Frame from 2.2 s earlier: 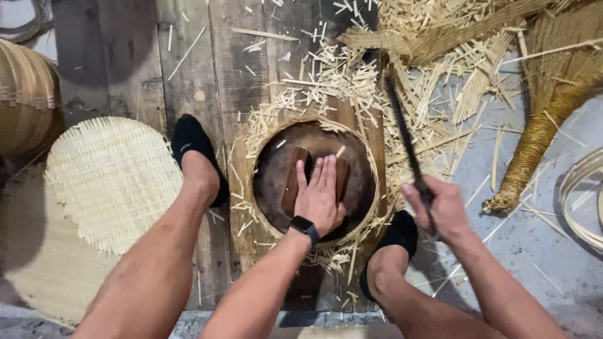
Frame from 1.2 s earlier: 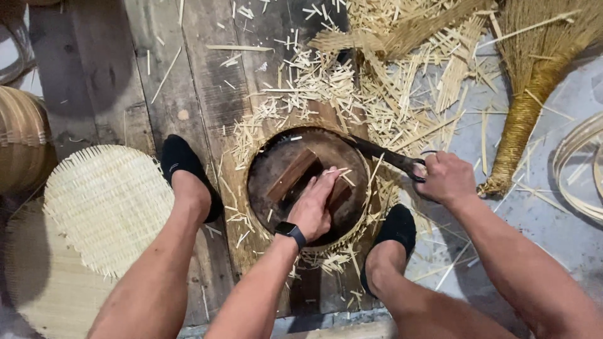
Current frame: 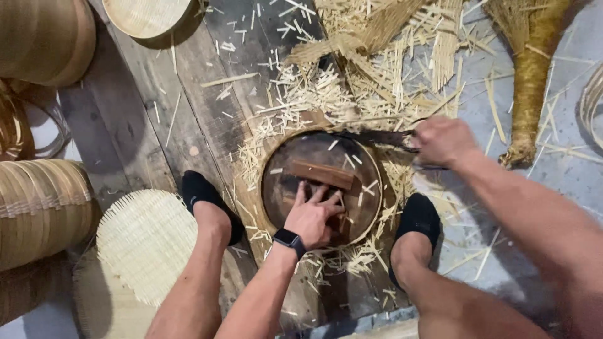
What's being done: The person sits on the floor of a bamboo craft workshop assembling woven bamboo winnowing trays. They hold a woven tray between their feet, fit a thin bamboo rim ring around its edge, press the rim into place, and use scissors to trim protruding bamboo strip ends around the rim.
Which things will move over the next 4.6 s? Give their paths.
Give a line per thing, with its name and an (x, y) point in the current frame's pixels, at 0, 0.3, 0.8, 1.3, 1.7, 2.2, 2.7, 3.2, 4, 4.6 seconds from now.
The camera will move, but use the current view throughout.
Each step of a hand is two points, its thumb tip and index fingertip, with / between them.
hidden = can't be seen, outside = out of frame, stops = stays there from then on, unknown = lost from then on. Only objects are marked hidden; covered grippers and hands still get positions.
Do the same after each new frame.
large black scissors: (388, 138) (374, 141) (369, 135) (363, 136) (367, 136) (366, 135) (368, 137) (365, 138) (397, 141) (430, 113)
left hand: (321, 228)/(342, 208) (357, 169)/(297, 176) (360, 191)/(305, 165) (356, 215)/(320, 166) (345, 220)/(334, 170) (334, 218)/(347, 183) (330, 224)/(353, 199) (355, 175)/(297, 173) (352, 213)/(322, 166) (348, 201)/(331, 171)
right hand: (420, 148)/(430, 146) (399, 157)/(418, 147) (399, 149)/(409, 135) (394, 147)/(413, 133) (398, 153)/(415, 136) (396, 151)/(417, 141) (394, 152)/(419, 137) (386, 153)/(411, 135) (424, 155)/(439, 145) (445, 140)/(463, 134)

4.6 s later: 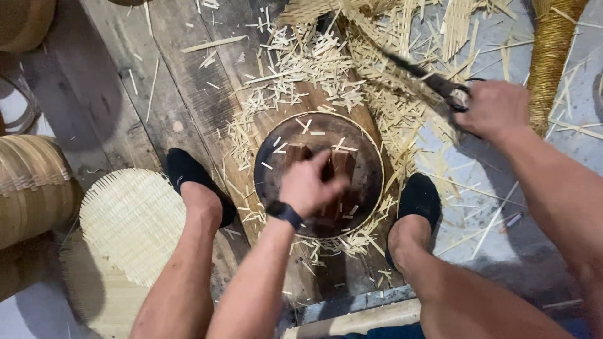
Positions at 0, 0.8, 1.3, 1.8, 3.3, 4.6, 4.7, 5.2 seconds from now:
large black scissors: (435, 83) (452, 97) stops
dark round wooden mold with two handles: (318, 174) (335, 175) (332, 178) (338, 165) (343, 129) (321, 140) (307, 148) (332, 171)
round woven bamboo tray with rim: (318, 174) (335, 175) (332, 178) (338, 165) (343, 129) (316, 141) (300, 150) (305, 165)
left hand: (346, 184)/(327, 151) (351, 110)/(337, 104) (272, 167)/(270, 166) (286, 198)/(291, 200) (340, 193)/(338, 198) (316, 195)/(306, 181) (303, 201)/(296, 198) (269, 209)/(284, 206)
right hand: (450, 113)/(469, 106) (393, 163)/(397, 165) (396, 172)/(398, 169) (404, 156)/(405, 158) (421, 171)/(415, 180) (316, 144)/(352, 105) (323, 135)/(353, 107) (360, 175)/(358, 149)

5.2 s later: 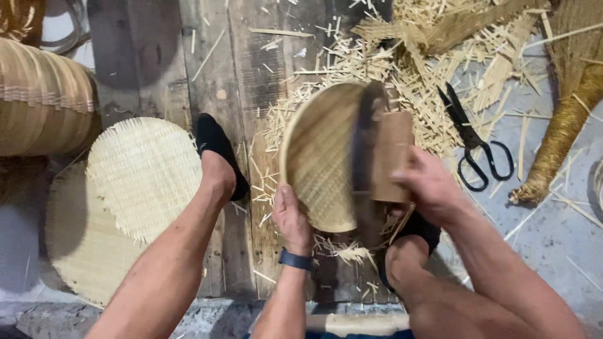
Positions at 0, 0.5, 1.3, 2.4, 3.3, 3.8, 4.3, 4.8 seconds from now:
dark round wooden mold with two handles: (375, 162) (504, 171) (375, 165) hidden hidden hidden hidden hidden
round woven bamboo tray with rim: (332, 157) (311, 129) hidden hidden hidden hidden hidden hidden
pale round woven bamboo mat: (145, 178) (145, 178) (152, 177) (360, 150) (354, 156) (349, 157) (338, 156) (320, 153)
left hand: (284, 190)/(297, 192) (291, 177)/(301, 180) (214, 199)/(169, 183) (322, 232)/(325, 215) (281, 127)/(273, 129) (283, 167)/(279, 166) (309, 218)/(313, 218) (310, 222)/(310, 221)
right hand: (392, 175)/(389, 154) (538, 212)/(522, 172) (425, 164)/(397, 167) (411, 167)/(416, 154) (406, 199)/(406, 197) (415, 160)/(416, 153) (575, 186)/(589, 185) outside

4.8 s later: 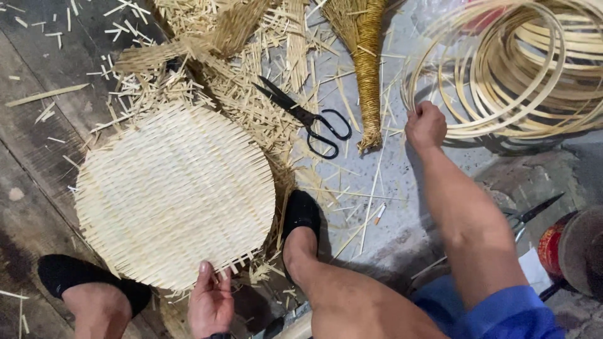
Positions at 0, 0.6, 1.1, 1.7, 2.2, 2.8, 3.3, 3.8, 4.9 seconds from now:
thin bamboo rim ring: (485, 68) (582, 57) (180, 251) (170, 220) (166, 204) (184, 197) (192, 198) (179, 205) (203, 192)
left hand: (203, 268)/(203, 267) (241, 259)/(228, 262) outside (61, 247)/(84, 262) (117, 233)/(106, 230) (140, 229)/(133, 228) (141, 229)/(132, 228) (138, 206)/(115, 194) (158, 121)/(144, 128)
right hand: (410, 116)/(417, 116) outside (489, 54)/(392, 56) (269, 111)/(272, 129) (242, 150)/(230, 132) (247, 148)/(249, 139) (253, 147)/(256, 140) (221, 205)/(215, 164) (218, 271)/(195, 232)

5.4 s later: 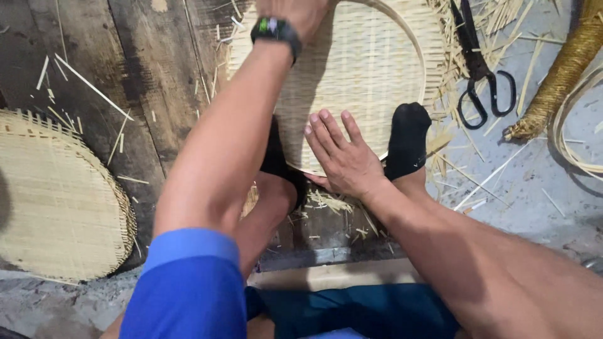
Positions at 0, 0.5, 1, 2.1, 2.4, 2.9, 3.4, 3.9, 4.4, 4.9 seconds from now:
dark round wooden mold with two handles: hidden hidden hidden hidden hidden hidden hidden (350, 94) (338, 111) (332, 113)
pale round woven bamboo mat: (341, 80) (341, 80) (341, 80) (341, 80) (341, 80) (341, 80) (322, 80) (350, 97) (338, 110) (334, 113)
thin bamboo rim ring: (337, 85) (345, 77) (350, 105) (339, 107) (337, 96) (330, 70) (320, 77) (346, 96) (334, 110) (331, 114)
right hand: (308, 178)/(310, 128) (328, 150)/(313, 121) (377, 13)/(376, 12) (406, 42)/(402, 53) outside outside (407, 82)/(402, 94) (459, 63)/(424, 59) (344, 105)/(340, 55) (401, 82)/(413, 60)

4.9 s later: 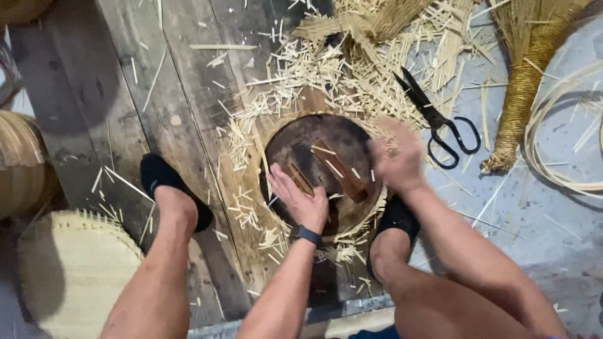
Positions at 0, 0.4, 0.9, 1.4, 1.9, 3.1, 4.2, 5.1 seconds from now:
large black scissors: (434, 118) (436, 138) (410, 153) (387, 134) (378, 122) (393, 123) (374, 135) (379, 132)
dark round wooden mold with two handles: (322, 173) (321, 172) (321, 168) (323, 169) (322, 169) (311, 173) stops
thin bamboo rim ring: (322, 173) (321, 172) (322, 167) (324, 171) (324, 170) (311, 173) stops
left hand: (315, 189)/(273, 166) (352, 185)/(318, 152) (344, 191)/(335, 150) (342, 195)/(335, 152) (340, 197)/(336, 153) (330, 190)/(281, 158) (346, 183)/(295, 151) (336, 201)/(314, 149)
right hand: (373, 140)/(377, 122) (437, 166)/(454, 152) (407, 169)/(438, 169) (401, 155)/(423, 134) (395, 144)/(418, 126) (415, 136)/(429, 134) (394, 148)/(408, 138) (395, 142)/(417, 137)

